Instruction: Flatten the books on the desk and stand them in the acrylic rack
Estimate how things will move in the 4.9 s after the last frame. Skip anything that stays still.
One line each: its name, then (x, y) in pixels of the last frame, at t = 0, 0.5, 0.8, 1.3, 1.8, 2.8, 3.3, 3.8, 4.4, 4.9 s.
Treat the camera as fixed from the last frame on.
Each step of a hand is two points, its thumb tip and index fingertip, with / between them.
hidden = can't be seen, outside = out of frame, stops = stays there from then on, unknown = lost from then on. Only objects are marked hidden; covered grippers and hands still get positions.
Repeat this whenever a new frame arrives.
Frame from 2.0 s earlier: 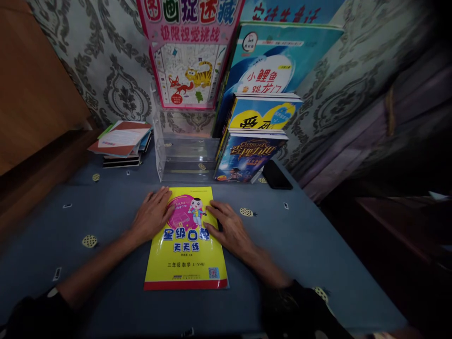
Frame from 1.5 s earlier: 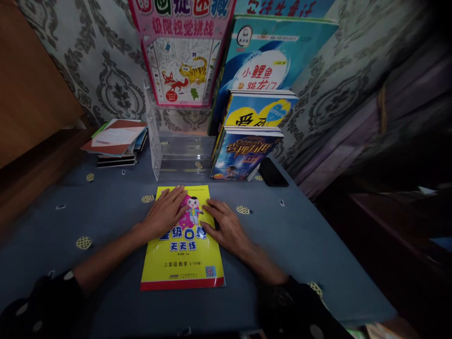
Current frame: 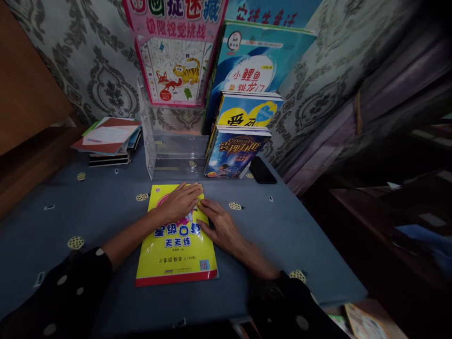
yellow math workbook: (177, 230) (177, 230) (177, 230) (177, 230) (177, 230) (178, 233) (177, 225) (168, 231) (159, 212) (164, 199)
left hand: (198, 199)/(204, 191) (199, 213)/(207, 206) (200, 226)/(209, 217) (203, 257)/(213, 246) (199, 295)/(215, 276) (151, 227)/(152, 208) (155, 235)/(168, 214) (138, 244)/(161, 212) (116, 208)/(133, 203) (124, 190)/(141, 183)
right hand: (198, 221)/(192, 205) (202, 231)/(195, 216) (206, 243)/(199, 230) (216, 279)/(202, 266) (224, 305)/(207, 294) (207, 242)/(201, 228) (204, 254)/(207, 217) (200, 265)/(193, 246) (206, 239)/(196, 231) (205, 208)/(191, 207)

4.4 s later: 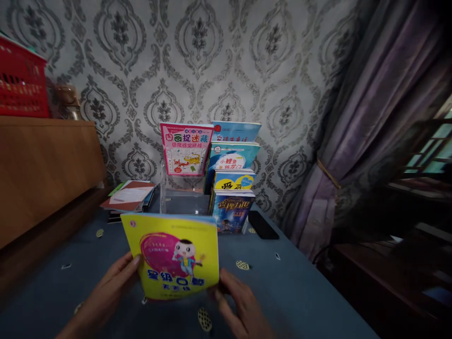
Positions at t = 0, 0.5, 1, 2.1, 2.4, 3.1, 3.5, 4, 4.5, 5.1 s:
yellow math workbook: (173, 264) (179, 250) (174, 126) (175, 133) (180, 136) (184, 147) stops
left hand: (142, 257)/(150, 256) (153, 241)/(161, 236) (153, 129)/(153, 125) (159, 136)/(159, 133) (162, 139)/(164, 134) (166, 146)/(164, 144) (169, 149)/(170, 147) (170, 149)/(169, 147) (170, 150)/(168, 148) (148, 187)/(144, 184)
right hand: (213, 295)/(204, 288) (210, 260)/(199, 259) (201, 144)/(194, 139) (197, 150)/(198, 134) (195, 132)/(198, 113) (203, 121)/(199, 113) (204, 124)/(203, 126) (204, 111)/(205, 125) (210, 103)/(208, 119) (202, 187)/(191, 181)

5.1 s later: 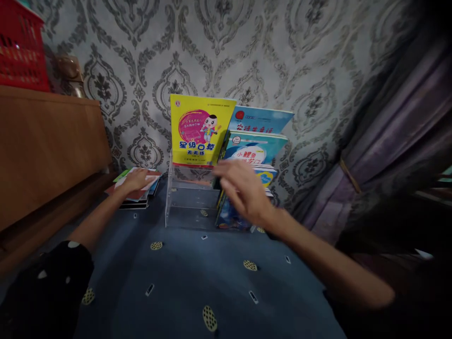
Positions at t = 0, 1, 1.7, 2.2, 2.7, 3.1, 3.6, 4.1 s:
brown and white book: (137, 183) (127, 198) (130, 268) (132, 283) (160, 271) (162, 270) stops
left hand: (154, 176)/(150, 172) (126, 212)/(137, 202) (152, 267)/(145, 271) (135, 265)/(137, 245) (162, 254)/(162, 237) (157, 246)/(155, 230) stops
right hand: (222, 183)/(208, 175) (199, 256)/(190, 260) (197, 258)/(188, 266) (194, 265)/(187, 272) (191, 272)/(185, 258) (186, 280)/(182, 258) (183, 287)/(181, 257) (184, 288)/(180, 257)

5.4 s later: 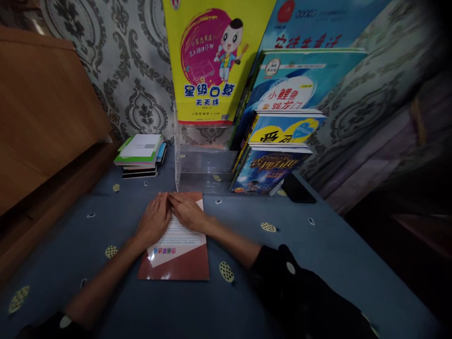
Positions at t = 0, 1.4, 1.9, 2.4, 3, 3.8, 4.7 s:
left hand: (169, 210)/(169, 193) (190, 216)/(199, 204) (195, 238)/(207, 231) (195, 274)/(212, 268) (183, 247)/(195, 240) (153, 204)/(166, 198) (154, 203)/(164, 195)
right hand: (172, 208)/(164, 199) (200, 200)/(191, 191) (200, 204)/(190, 194) (198, 206)/(190, 194) (196, 208)/(188, 199) (153, 235)/(142, 229) (146, 287)/(131, 273)

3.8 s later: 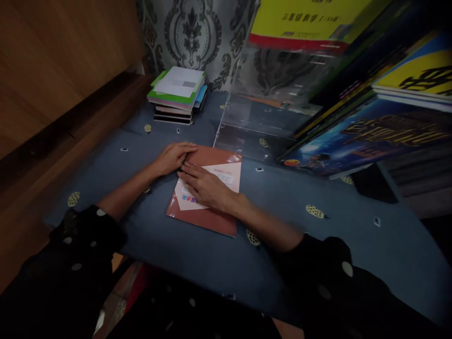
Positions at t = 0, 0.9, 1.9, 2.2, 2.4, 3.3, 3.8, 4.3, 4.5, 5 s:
left hand: (185, 153)/(199, 149) (187, 152)/(198, 146) (168, 181)/(187, 178) (159, 204)/(180, 202) (155, 218)/(177, 216) (188, 158)/(195, 151) (191, 155)/(198, 146) (193, 155)/(198, 147) (193, 155)/(200, 147) (209, 159)/(217, 152)
right hand: (183, 183)/(173, 174) (174, 223)/(162, 209) (182, 210)/(172, 185) (183, 207)/(174, 185) (180, 209)/(173, 190) (199, 172)/(191, 158) (210, 164)/(210, 151) (229, 166)/(226, 154) (230, 166)/(226, 154) (237, 162)/(228, 152)

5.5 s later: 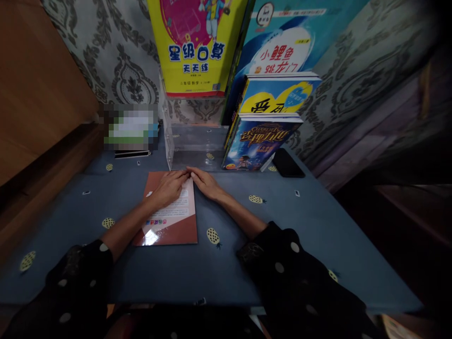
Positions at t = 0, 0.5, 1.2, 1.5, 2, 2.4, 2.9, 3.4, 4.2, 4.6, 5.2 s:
brown and white book: (167, 206) (167, 206) (167, 206) (167, 206) (167, 206) (167, 206) (167, 206) (167, 206) (173, 238) (176, 263) (164, 196)
left hand: (179, 183)/(192, 174) (178, 189)/(195, 184) (178, 207)/(197, 205) (181, 217)/(199, 216) (177, 238)/(199, 238) (175, 248)/(196, 238) (180, 250)/(196, 239) (142, 254)/(169, 243) (139, 306)/(154, 280) (124, 317)/(149, 299) (131, 204)/(117, 176)
right hand: (191, 174)/(183, 167) (190, 175)/(182, 171) (188, 183)/(182, 174) (184, 185)/(181, 175) (183, 186)/(180, 175) (184, 190)/(179, 179) (185, 226)/(181, 204) (183, 229)/(179, 205) (194, 299)/(184, 247) (210, 304)/(190, 282) (215, 215)/(205, 212)

